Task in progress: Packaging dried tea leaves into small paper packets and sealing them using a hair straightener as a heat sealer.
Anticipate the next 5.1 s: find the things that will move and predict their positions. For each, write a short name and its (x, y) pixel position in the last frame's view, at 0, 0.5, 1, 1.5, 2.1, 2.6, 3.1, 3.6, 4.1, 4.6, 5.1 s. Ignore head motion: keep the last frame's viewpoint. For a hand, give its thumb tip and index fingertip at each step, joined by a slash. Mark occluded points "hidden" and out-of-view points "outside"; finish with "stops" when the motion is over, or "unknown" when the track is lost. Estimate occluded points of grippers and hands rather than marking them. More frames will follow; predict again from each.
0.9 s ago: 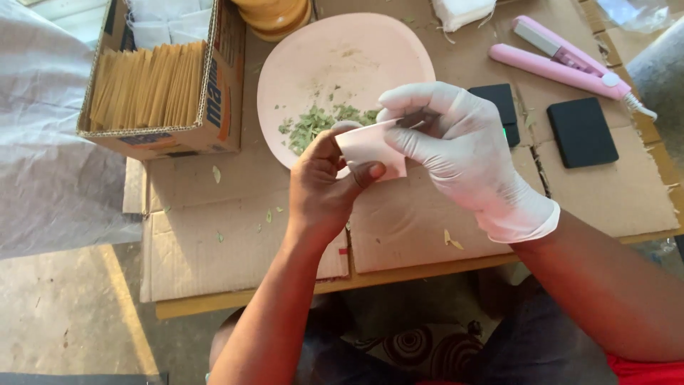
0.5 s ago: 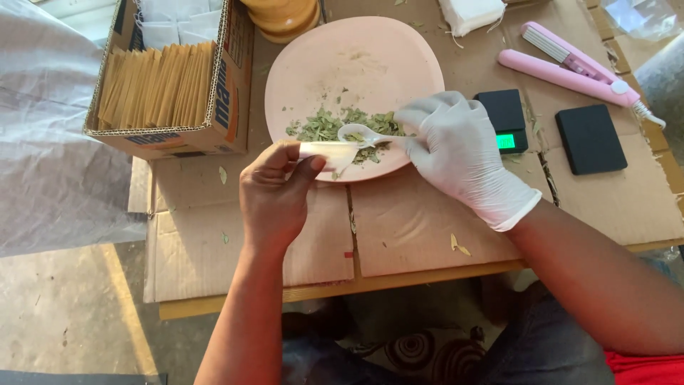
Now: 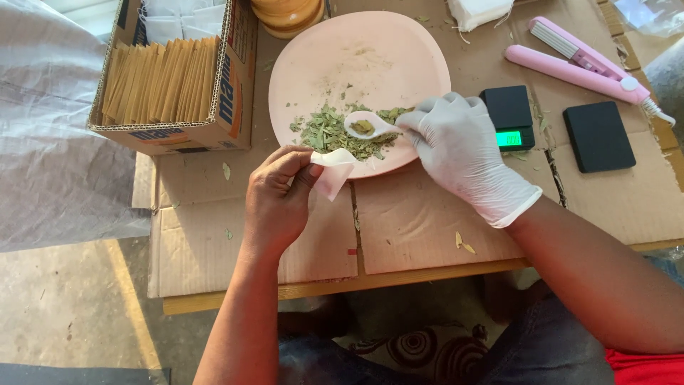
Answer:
small white tea bag: (333, 172) (348, 176) (357, 184) (358, 185) (357, 184) (357, 183) (357, 180) (346, 162) (331, 149) (356, 148) (366, 157)
white plastic spoon: (377, 126) (388, 122) (384, 135) (382, 135) (378, 131) (379, 129) (380, 126) (396, 106) (378, 131) (370, 130) (370, 130)
left hand: (318, 162)/(323, 168) (334, 166)/(334, 180) (344, 169)/(342, 188) (344, 169)/(341, 190) (344, 167)/(341, 189) (344, 167)/(342, 189) (343, 166)/(340, 188) (329, 160)/(334, 169) (317, 155)/(325, 141) (338, 155)/(350, 144) (349, 161)/(355, 145)
right hand: (403, 133)/(399, 126) (431, 110)/(413, 105) (431, 113)/(408, 114) (438, 112)/(405, 116) (426, 118)/(405, 113) (418, 120)/(407, 110) (421, 118)/(410, 111) (432, 104)/(424, 93) (404, 132)/(401, 131) (388, 145)/(382, 103) (386, 153)/(381, 124)

